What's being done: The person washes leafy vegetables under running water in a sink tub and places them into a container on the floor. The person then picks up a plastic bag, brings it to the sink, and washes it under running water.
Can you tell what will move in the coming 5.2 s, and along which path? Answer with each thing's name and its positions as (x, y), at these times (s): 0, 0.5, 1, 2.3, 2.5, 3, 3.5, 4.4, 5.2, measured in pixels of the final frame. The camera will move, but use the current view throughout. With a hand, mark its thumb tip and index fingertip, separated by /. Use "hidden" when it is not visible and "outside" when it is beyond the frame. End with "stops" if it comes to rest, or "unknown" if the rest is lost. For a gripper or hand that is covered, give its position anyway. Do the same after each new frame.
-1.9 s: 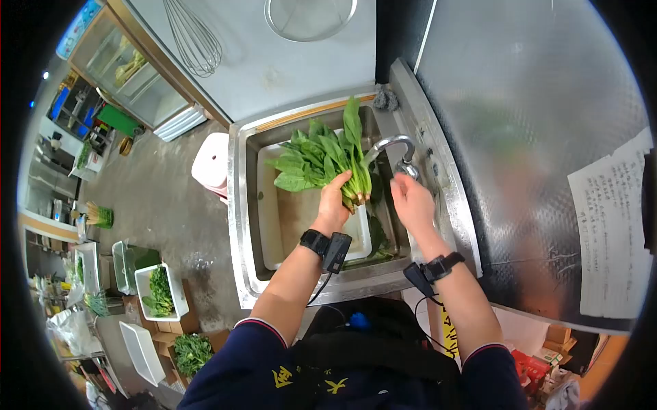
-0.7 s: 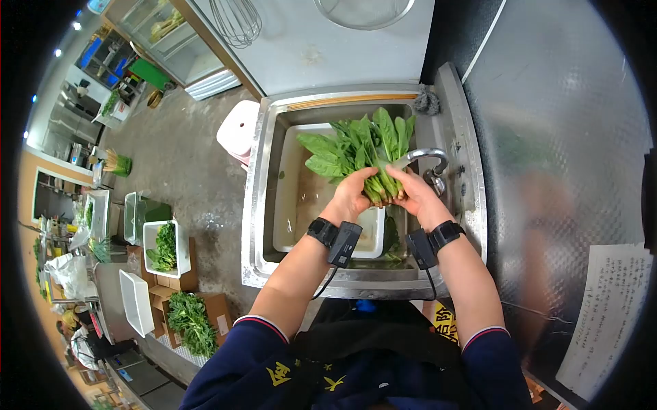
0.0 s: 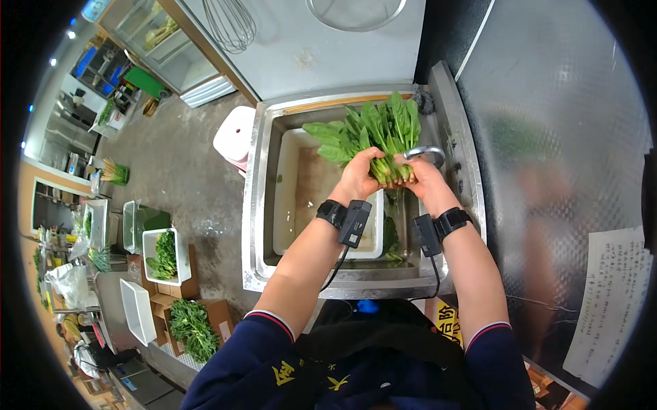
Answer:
bunch of spinach: (375, 138) (370, 163) (366, 163) (361, 159) (364, 157) (368, 150) (380, 146) (375, 143) (347, 176)
left hand: (381, 149)/(389, 151) (389, 181)/(394, 185) (382, 177)/(386, 181) (374, 167)/(383, 176) (384, 171)/(390, 180) (371, 156)/(384, 156) (387, 153)/(400, 156) (393, 149)/(404, 161) (347, 183)/(360, 182)
right hand: (397, 158)/(404, 149) (390, 193)/(398, 180) (393, 181)/(391, 178) (378, 182)/(389, 173) (378, 190)/(395, 172) (399, 171)/(405, 164) (419, 157)/(409, 160) (402, 139)/(393, 155) (426, 201)/(429, 195)

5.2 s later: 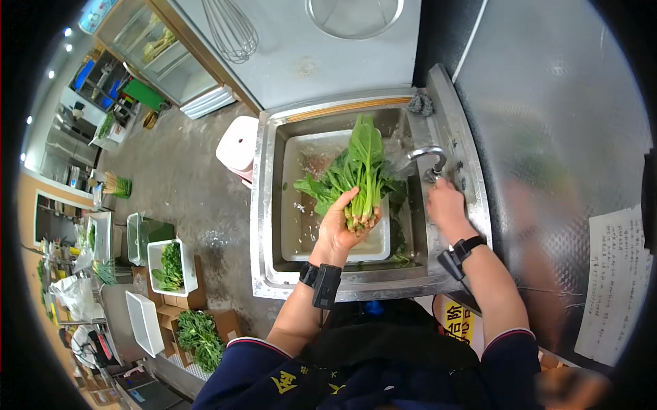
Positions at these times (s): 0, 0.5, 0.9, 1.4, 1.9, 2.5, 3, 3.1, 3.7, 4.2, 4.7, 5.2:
bunch of spinach: (354, 179) (339, 183) (321, 150) (336, 208) (309, 125) (292, 125) (160, 230) (153, 249) (146, 279) (160, 279) (172, 275) (173, 277)
chrome faucet handle: (432, 177) (416, 193) (416, 193) (416, 193) (416, 193) hidden hidden hidden hidden hidden hidden hidden
left hand: (354, 186)/(366, 185) (336, 212)/(347, 209) (340, 214)/(336, 187) (346, 235)/(349, 232) (315, 231)/(299, 183) (294, 253)/(276, 198) (159, 293)/(152, 272) (150, 298)/(147, 280) (135, 287)/(138, 285) (149, 280)/(152, 280) (160, 277)/(165, 281) (166, 278)/(162, 285)
right hand: (431, 200)/(433, 194) (356, 195)/(352, 199) (310, 190)/(315, 165) (331, 217)/(333, 211) (312, 174)/(315, 158) (300, 178)/(301, 162) (157, 267)/(166, 252) (146, 279)/(153, 267) (135, 287)/(138, 280) (148, 281)/(150, 276) (161, 275)/(164, 266) (161, 276)/(161, 270)

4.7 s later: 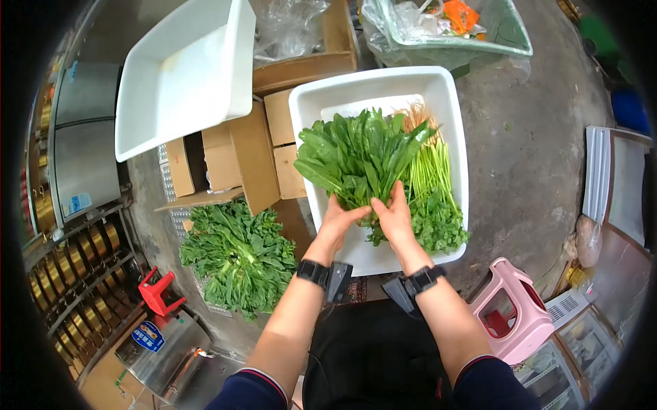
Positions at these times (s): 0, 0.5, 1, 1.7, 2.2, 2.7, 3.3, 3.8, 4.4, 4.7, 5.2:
bunch of spinach: (361, 162) (353, 148) (361, 157) (355, 161) stops
left hand: (365, 203)/(349, 189) (358, 176)/(329, 155) (354, 195)/(318, 160) (266, 349)/(261, 343) (451, 374)/(432, 366) (507, 280)/(490, 283) unknown
right hand: (373, 196)/(397, 178) (360, 155)/(375, 138) (396, 165)/(405, 148) (546, 333)/(545, 327) (605, 259)/(605, 253) (643, 154)/(639, 147) (624, 88)/(623, 90) unknown

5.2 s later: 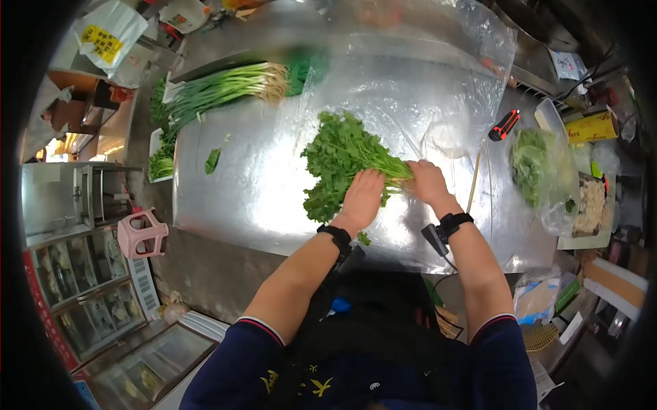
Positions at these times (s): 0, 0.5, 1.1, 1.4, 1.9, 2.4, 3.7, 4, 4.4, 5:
bunch of cilantro with roots: (349, 164) (352, 166) (353, 164) (354, 163) (353, 163) (349, 161) (248, 231) (256, 255) (228, 284) (162, 280)
left hand: (378, 193)/(383, 173) (384, 194)/(390, 184) (382, 199)/(392, 186) (381, 194)/(389, 184) (380, 191)/(391, 182) (357, 182)/(362, 173) (209, 223)/(221, 192) (226, 261)/(230, 213) (194, 301)/(198, 275) (156, 350)/(158, 345)
right hand: (413, 178)/(412, 162) (421, 175)/(423, 165) (405, 203)/(408, 200) (410, 190)/(411, 186) (411, 189)/(417, 177) (414, 187)/(415, 181) (222, 208)/(225, 177) (200, 250)/(204, 223) (163, 291)/(167, 264) (125, 269)/(129, 272)

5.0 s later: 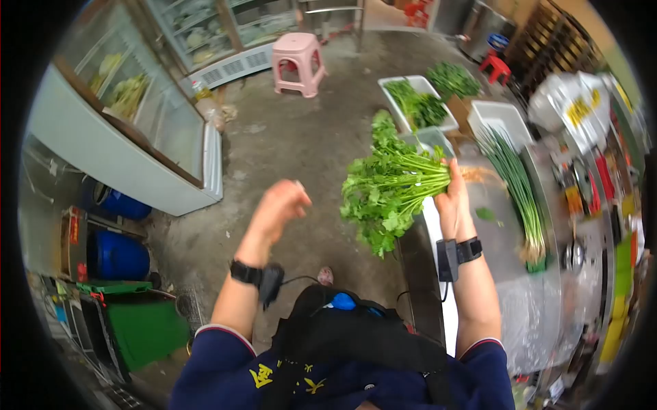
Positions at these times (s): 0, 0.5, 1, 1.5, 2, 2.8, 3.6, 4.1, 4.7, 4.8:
bunch of cilantro with roots: (398, 184) (262, 112) (296, 53) (333, 40) (343, 21) outside outside outside outside outside
left hand: (309, 192)/(314, 192) (280, 104)/(289, 100) (306, 67)/(308, 65) (319, 45)/(321, 45) (330, 25)/(332, 26) outside outside outside outside outside
right hand: (453, 156)/(443, 157) (312, 102)/(300, 103) (318, 65)/(311, 78) (337, 43)/(335, 49) (346, 25)/(344, 29) outside outside outside outside outside

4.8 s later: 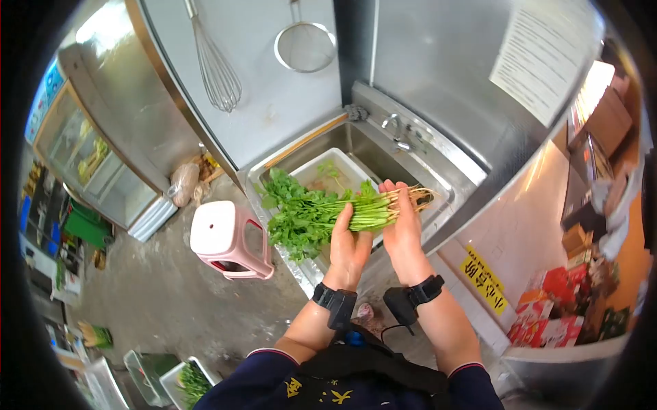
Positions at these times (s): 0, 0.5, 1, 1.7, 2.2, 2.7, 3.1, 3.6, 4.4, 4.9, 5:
bunch of cilantro with roots: (332, 211) (358, 175) (384, 176) (407, 158) (393, 162) (392, 165) (385, 171) (385, 174) (372, 178) (375, 164) (377, 160)
left hand: (346, 204)/(358, 195) (336, 163)/(332, 159) (375, 160)/(375, 162) (399, 140)/(392, 147) (388, 148)/(384, 149) (386, 151)/(380, 149) (381, 152)/(375, 151) (379, 156)/(372, 155) (361, 162)/(358, 160) (370, 146)/(367, 146) (375, 146)/(373, 145)
right hand: (406, 187)/(398, 181) (354, 142)/(348, 147) (369, 139)/(362, 142) (383, 127)/(377, 131) (370, 123)/(363, 132) (367, 118)/(357, 125) (367, 132)/(361, 138) (367, 137)/(369, 139) (378, 136)/(375, 136) (409, 157)/(403, 145) (401, 149)/(398, 144)

